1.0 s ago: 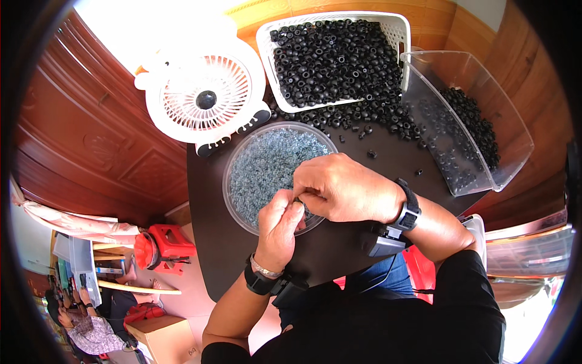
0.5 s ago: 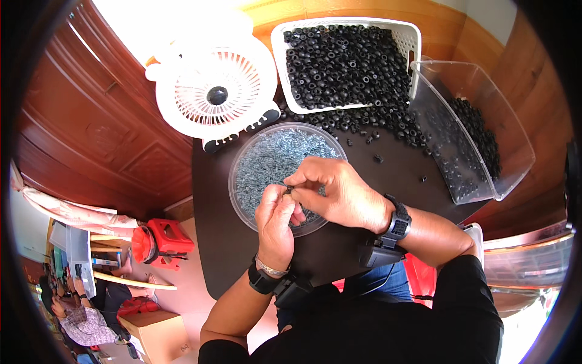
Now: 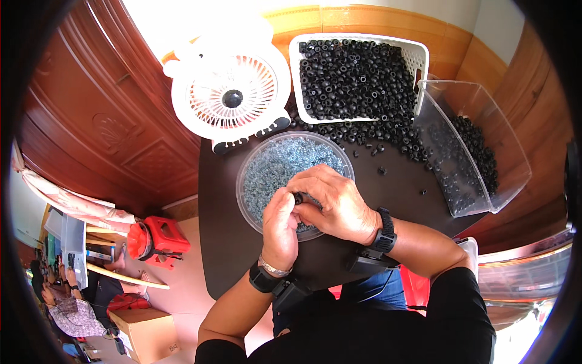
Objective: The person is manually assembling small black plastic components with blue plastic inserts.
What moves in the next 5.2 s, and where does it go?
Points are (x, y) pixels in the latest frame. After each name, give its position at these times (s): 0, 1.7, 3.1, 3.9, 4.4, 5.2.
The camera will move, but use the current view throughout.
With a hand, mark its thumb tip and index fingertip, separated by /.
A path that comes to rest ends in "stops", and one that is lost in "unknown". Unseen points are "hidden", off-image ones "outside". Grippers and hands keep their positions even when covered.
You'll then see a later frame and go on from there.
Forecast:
left hand: (287, 198)/(304, 188) (289, 198)/(307, 208) (294, 198)/(314, 207) (298, 203)/(316, 208) (304, 204)/(314, 205) (299, 201)/(300, 199)

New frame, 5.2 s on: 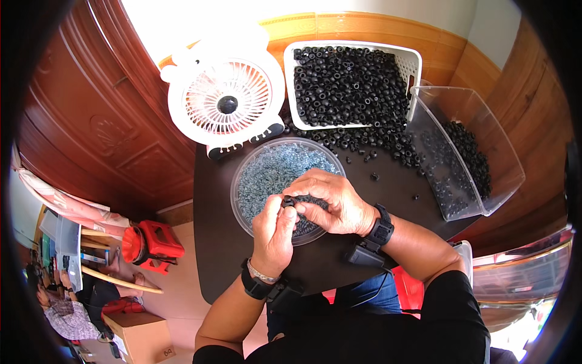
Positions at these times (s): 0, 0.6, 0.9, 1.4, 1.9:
left hand: (293, 206)/(294, 204) (284, 208)/(295, 208) (300, 215)/(305, 213) (305, 212)/(308, 215) (309, 210)/(309, 214)
right hand: (297, 209)/(293, 197) (288, 205)/(300, 203) (322, 204)/(335, 202) (438, 174)/(441, 166) (375, 181)/(380, 171)

